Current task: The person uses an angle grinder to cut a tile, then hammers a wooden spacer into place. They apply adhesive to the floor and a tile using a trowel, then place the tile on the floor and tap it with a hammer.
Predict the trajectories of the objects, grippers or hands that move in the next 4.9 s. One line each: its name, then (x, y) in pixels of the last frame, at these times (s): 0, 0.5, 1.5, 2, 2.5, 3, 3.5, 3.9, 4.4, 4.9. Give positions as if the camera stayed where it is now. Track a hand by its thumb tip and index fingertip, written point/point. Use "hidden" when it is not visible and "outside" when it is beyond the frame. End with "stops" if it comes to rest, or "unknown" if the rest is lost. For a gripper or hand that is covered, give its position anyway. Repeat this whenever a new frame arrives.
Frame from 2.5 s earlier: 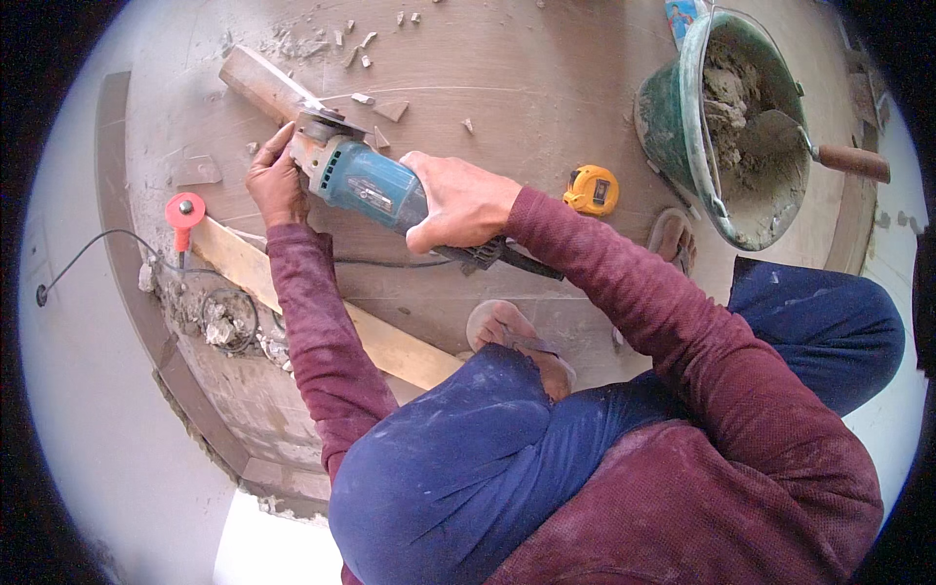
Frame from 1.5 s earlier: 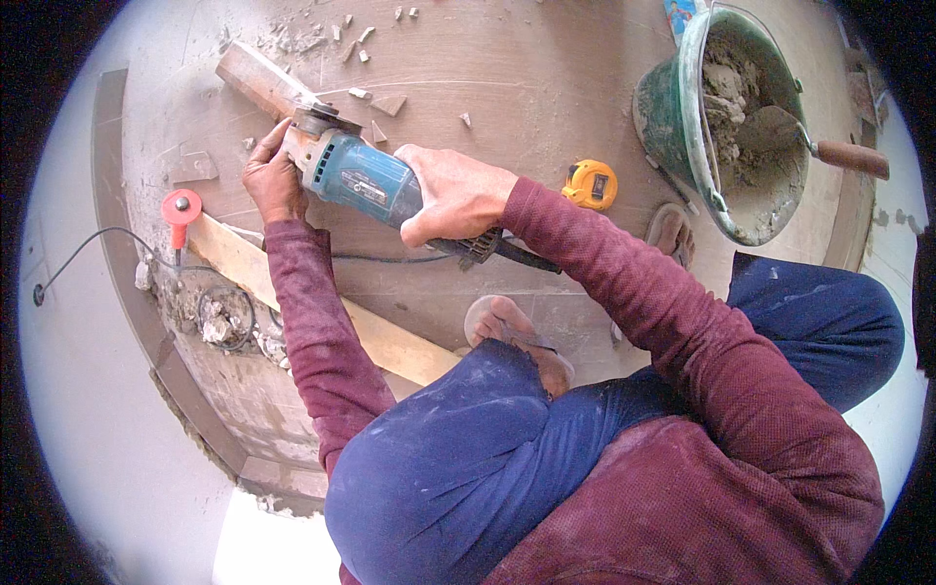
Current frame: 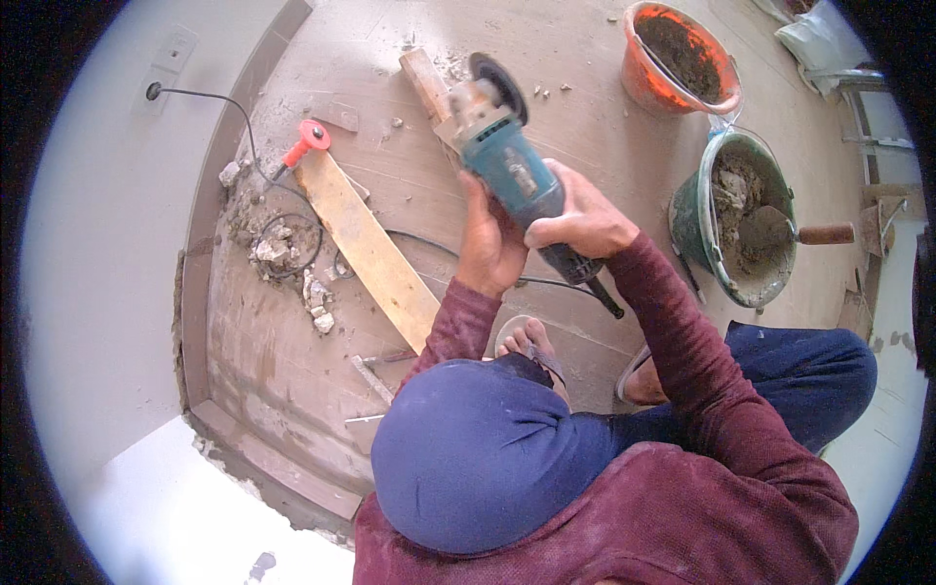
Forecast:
teal angle grinder: (512, 168) (377, 274) (513, 32) (512, 64) (522, 62) (522, 70) (561, 64) (520, 83) (517, 67) (515, 65)
small beige tile piece: (446, 124) (446, 124) (438, 141) (147, 392) hidden hidden outside outside outside hidden
left hand: (461, 175)/(514, 157) (353, 290)/(379, 253) (469, 157)/(432, 155) (284, 371)/(220, 358) outside outside outside outside outside/(665, 579) (599, 580)/(589, 573)
right hand: (530, 235)/(518, 181) (419, 322)/(408, 256) (540, 59)/(544, 30) (542, 96)/(542, 64) (536, 97)/(540, 64) (535, 103)/(541, 68) (573, 104)/(564, 76) (540, 120)/(541, 86) (539, 99)/(540, 70) (537, 96)/(535, 65)

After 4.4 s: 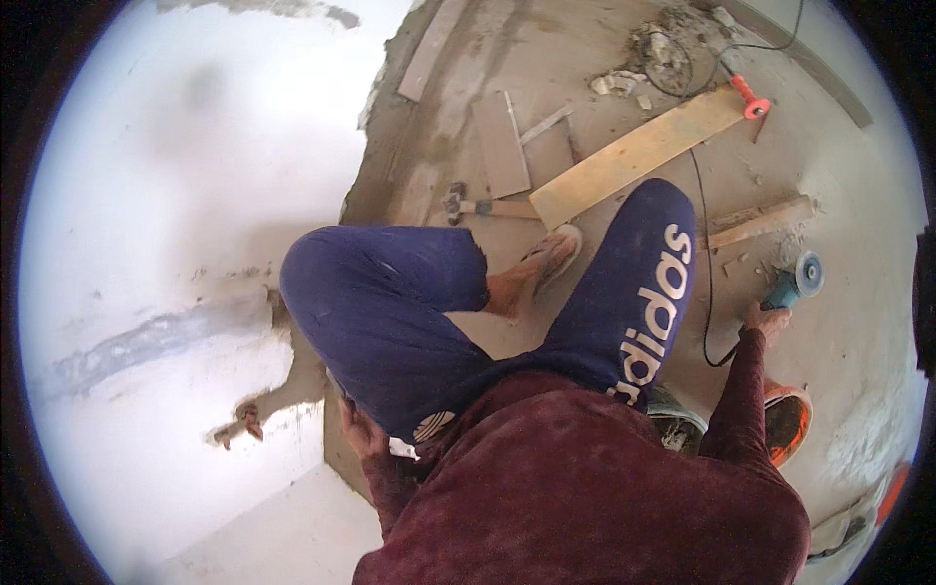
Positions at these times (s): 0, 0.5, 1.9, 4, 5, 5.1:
teal angle grinder: (785, 291) (786, 290) (686, 270) stops
small beige tile piece: (336, 388) hidden (384, 218) (382, 190) stops
wooden-handled hammer: (490, 208) (490, 208) (490, 208) (486, 204) (438, 195) (413, 192)
left hand: (344, 393)/(351, 378) (349, 317)/(353, 308) (397, 228)/(384, 222) (395, 211)/(394, 194) (398, 203)/(393, 187) (402, 206)/(393, 190)
right hand: (759, 302)/(780, 310) (761, 301)/(784, 307) (718, 222)/(731, 185) (499, 220)/(493, 199) (445, 212)/(452, 195) (422, 192)/(429, 180)

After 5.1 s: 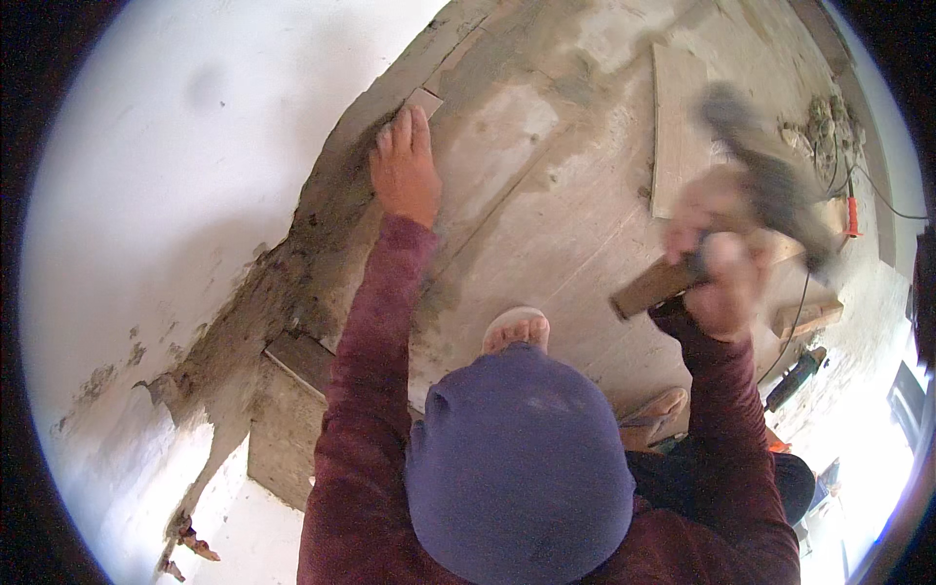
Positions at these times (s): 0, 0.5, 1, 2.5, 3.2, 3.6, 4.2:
small beige tile piece: (418, 108) (415, 118) (415, 120) (414, 113) (411, 124) stops
wooden-handled hammer: (714, 249) (596, 158) (599, 152) (507, 150) (444, 69) (426, 81) (408, 81)
left hand: (427, 145)/(419, 109) (479, 166)/(413, 134) (467, 178)/(406, 153) (480, 157)/(427, 114) (473, 158)/(405, 134) stops
right hand: (716, 251)/(699, 206) (613, 163)/(601, 130) (604, 171)/(608, 137) (510, 162)/(514, 134) (418, 70)/(437, 49) (400, 78)/(421, 56) (379, 77)/(407, 67)

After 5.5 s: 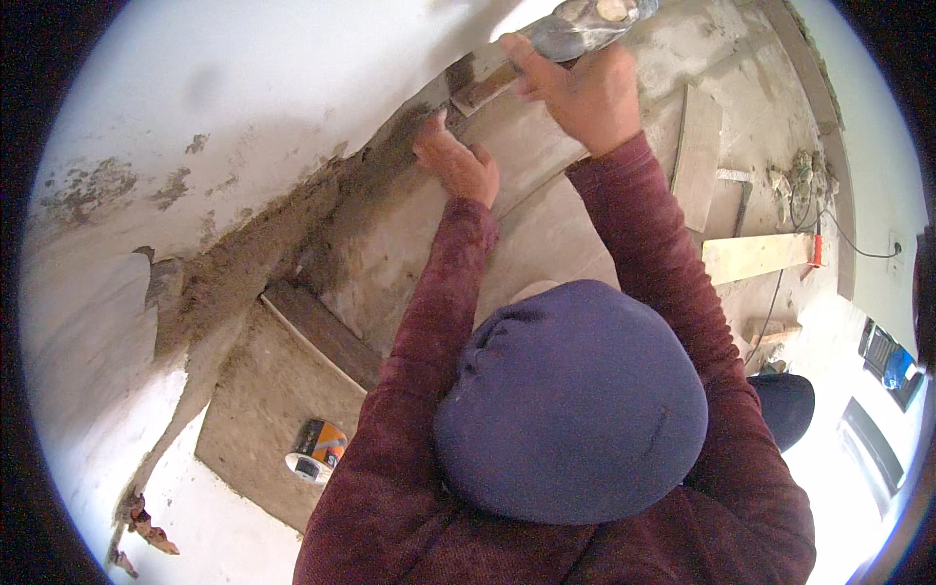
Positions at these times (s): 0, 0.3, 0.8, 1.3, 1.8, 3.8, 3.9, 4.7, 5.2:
small beige tile piece: (450, 114) (474, 91) (468, 95) (446, 114) (445, 115) (474, 92) stops
wooden-handled hammer: (519, 61) (561, 39) (530, 51) (523, 62) (503, 68) (531, 46) (531, 45) (759, 229) (721, 224)
left hand: (478, 142)/(446, 107) (499, 134)/(466, 98) (507, 134)/(464, 96) (469, 142)/(437, 115) (464, 145)/(437, 116) (502, 138)/(470, 93) (503, 138)/(471, 93) (670, 159)/(646, 132) (677, 168)/(670, 156)
right hand: (514, 43)/(531, 50) (563, 5)/(579, 23) (543, 41)/(558, 17) (526, 53)/(541, 27) (512, 58)/(525, 28) (528, 23)/(542, 0) (524, 19)/outside (771, 189)/(765, 185) (728, 185)/(721, 180)

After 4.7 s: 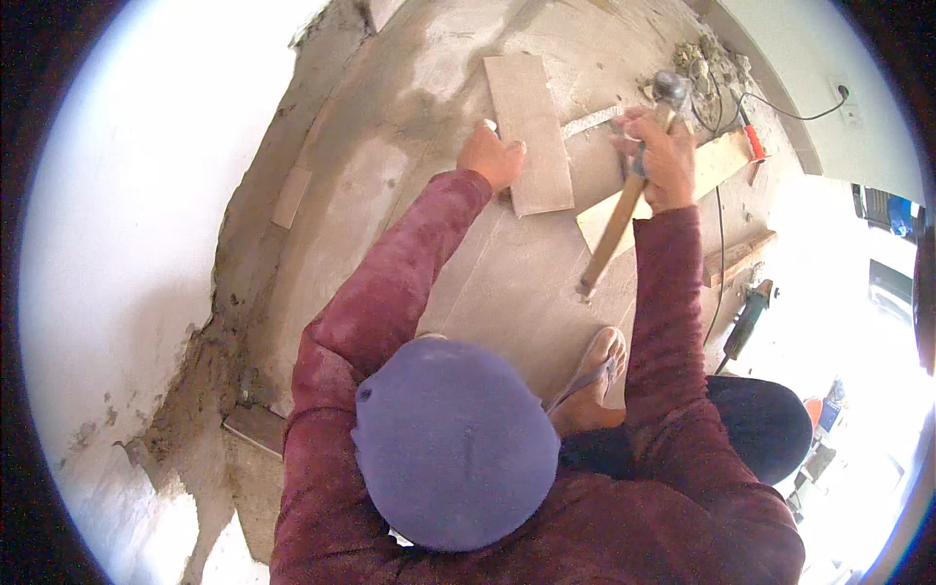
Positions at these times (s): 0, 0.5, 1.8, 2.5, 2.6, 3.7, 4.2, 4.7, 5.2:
wooden-handled hammer: (638, 173) (602, 187) (405, 205) (445, 232) (452, 232) (287, 162) (214, 163) (223, 165) (218, 183)
long beige tile strip: (529, 135) (544, 135) (310, 213) (312, 245) (325, 237) (318, 221) (306, 227) (307, 227) (301, 246)
left hand: (516, 148)/(484, 133) (526, 154)/(515, 144) (403, 198)/(416, 186) (407, 231)/(383, 189) (406, 218)/(409, 183) (413, 213)/(425, 199) (410, 218)/(416, 210) (411, 217)/(415, 212) (399, 233)/(406, 222)
right hand: (628, 118)/(623, 117) (586, 140)/(581, 137) (395, 219)/(415, 204) (408, 197)/(415, 186) (414, 191)/(422, 181) (247, 99)/(274, 88) (193, 109)/(184, 86) (195, 131)/(203, 118) (187, 146)/(202, 138)

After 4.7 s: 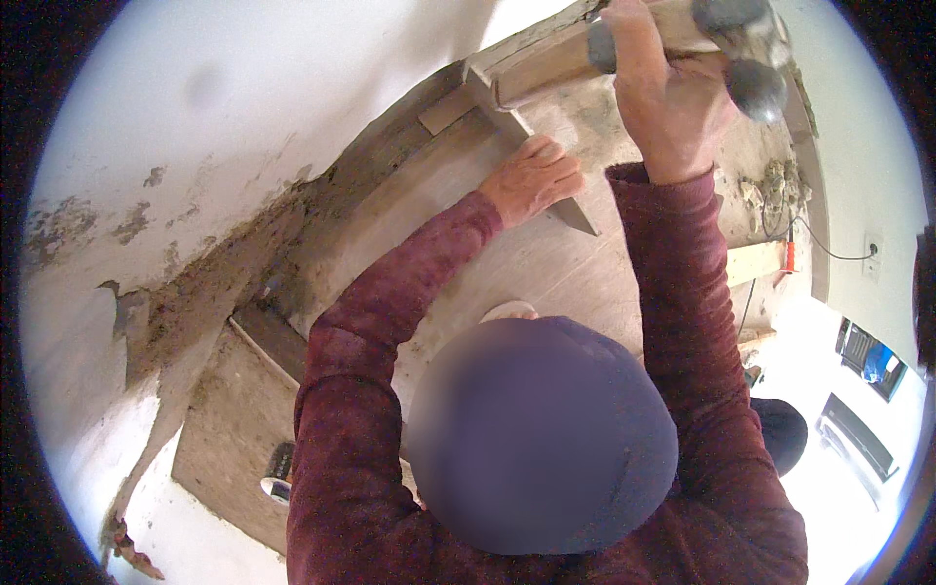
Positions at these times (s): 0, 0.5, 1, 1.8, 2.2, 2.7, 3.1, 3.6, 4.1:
wooden-handled hammer: (605, 47) (628, 64) (616, 49) (560, 59) (538, 51) (575, 63) (530, 51) (520, 53) (669, 52)
long beige tile strip: (526, 145) (511, 152) (499, 158) (500, 157) (500, 152) (488, 160) (488, 162) (484, 159) (511, 144)
left hand: (563, 190)/(569, 187) (541, 196)/(551, 191) (529, 203)/(540, 199) (529, 202)/(542, 197) (530, 197)/(539, 190) (519, 208)/(527, 200) (521, 210)/(532, 201) (515, 210)/(524, 201) (541, 189)/(555, 180)
right hand: (626, 4)/(633, 3) (658, 20)/(666, 31) (644, 8)/(668, 4) outside/(584, 31) outside/(574, 23) (572, 12)/(591, 17) (534, 11)/(546, 17) outside/(554, 15) (701, 11)/outside

